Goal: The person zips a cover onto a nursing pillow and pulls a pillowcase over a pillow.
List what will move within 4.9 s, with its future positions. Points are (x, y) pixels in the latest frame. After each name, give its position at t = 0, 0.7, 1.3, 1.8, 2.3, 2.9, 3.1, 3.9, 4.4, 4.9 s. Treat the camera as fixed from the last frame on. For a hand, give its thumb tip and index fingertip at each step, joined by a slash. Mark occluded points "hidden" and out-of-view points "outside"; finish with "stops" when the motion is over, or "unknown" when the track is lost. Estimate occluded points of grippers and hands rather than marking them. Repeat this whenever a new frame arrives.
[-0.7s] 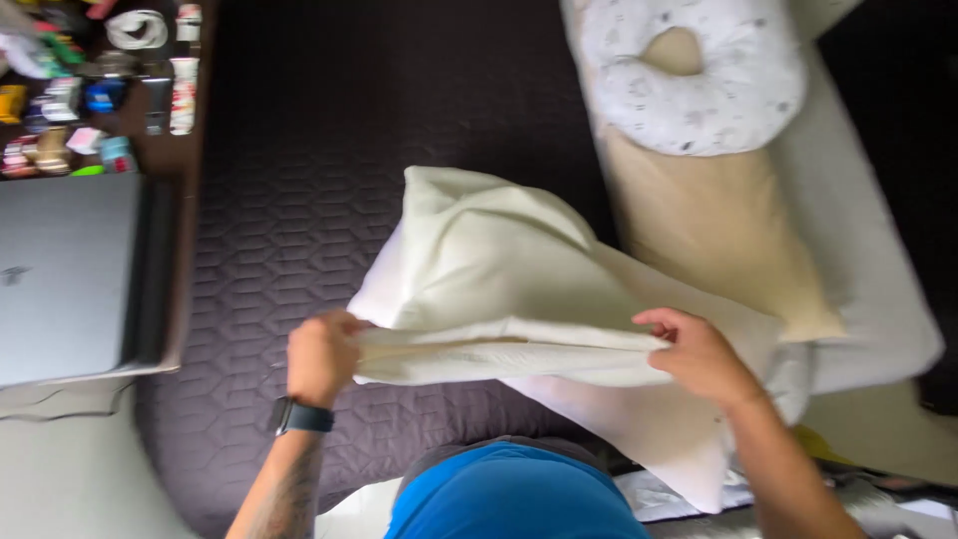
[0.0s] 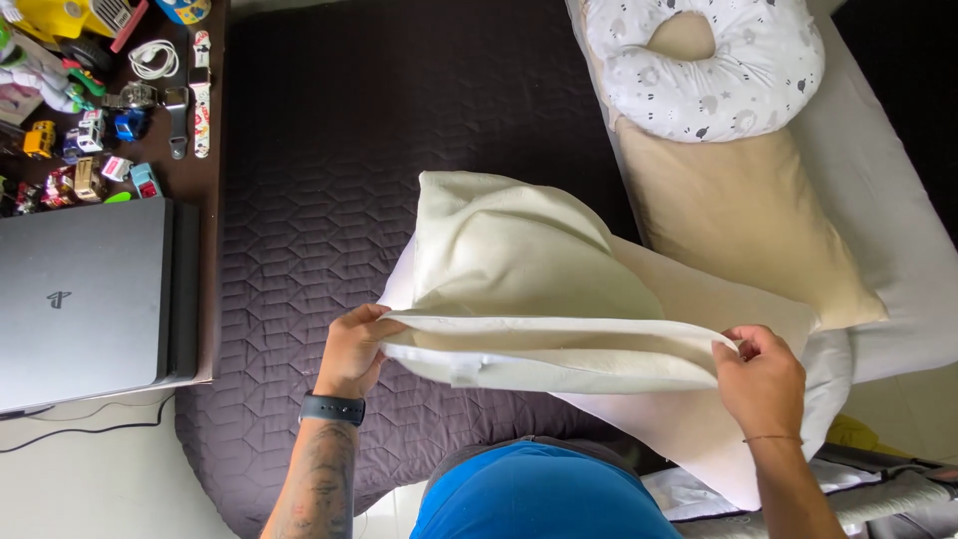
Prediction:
pale green pillowcase: (527, 290) (519, 304) (438, 329) (409, 335) (412, 334) (532, 288) (529, 268) (474, 385) (460, 430) (481, 466)
left hand: (402, 324)/(395, 319) (398, 321)/(405, 312) (383, 496)/(405, 464) unknown
right hand: (722, 345)/(721, 343) (624, 353)/(621, 372) (483, 344)/(519, 355) (484, 327)/(526, 328) (496, 298)/(504, 318) (699, 241)/(677, 225) (703, 272)/(712, 272) (590, 529)/(615, 530) outside outside

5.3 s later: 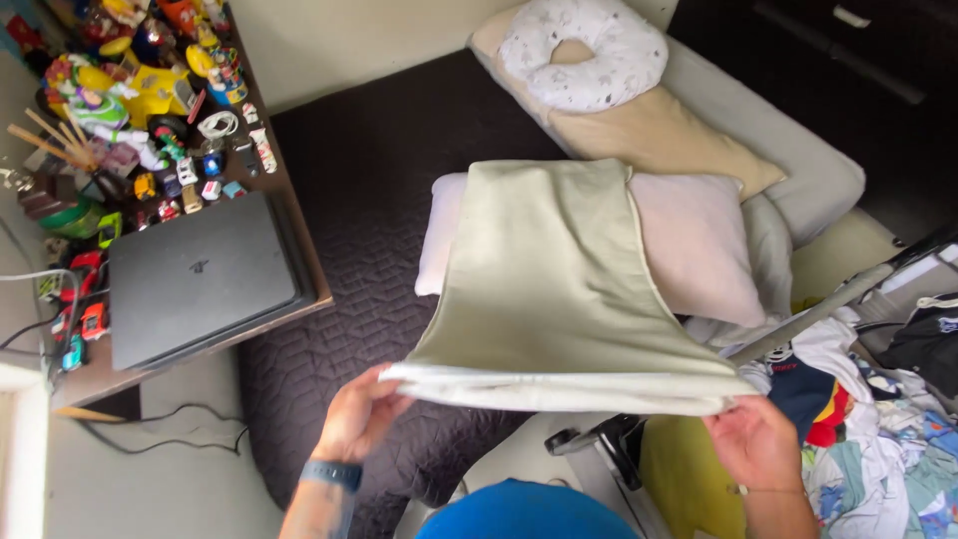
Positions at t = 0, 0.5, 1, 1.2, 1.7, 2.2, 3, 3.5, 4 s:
pale green pillowcase: (554, 292) (543, 297) (537, 301) (538, 287) (539, 275) (548, 282) (542, 290) (546, 279) (551, 289)
left hand: (396, 383)/(402, 369) (411, 355)/(421, 367) (383, 367)/(372, 361) (379, 361)/(389, 351) (373, 348)/(383, 338) (358, 349)/(348, 349) (361, 363)/(347, 360) (367, 365)/(355, 363) (534, 421)/(537, 419)
right hand: (737, 397)/(724, 370) (759, 367)/(707, 357) (692, 444)/(686, 413) (702, 409)/(704, 388) (732, 378)/(698, 354) (679, 400)/(688, 378) (672, 414)/(683, 398) (686, 407)/(693, 388) (614, 407)/(624, 394)

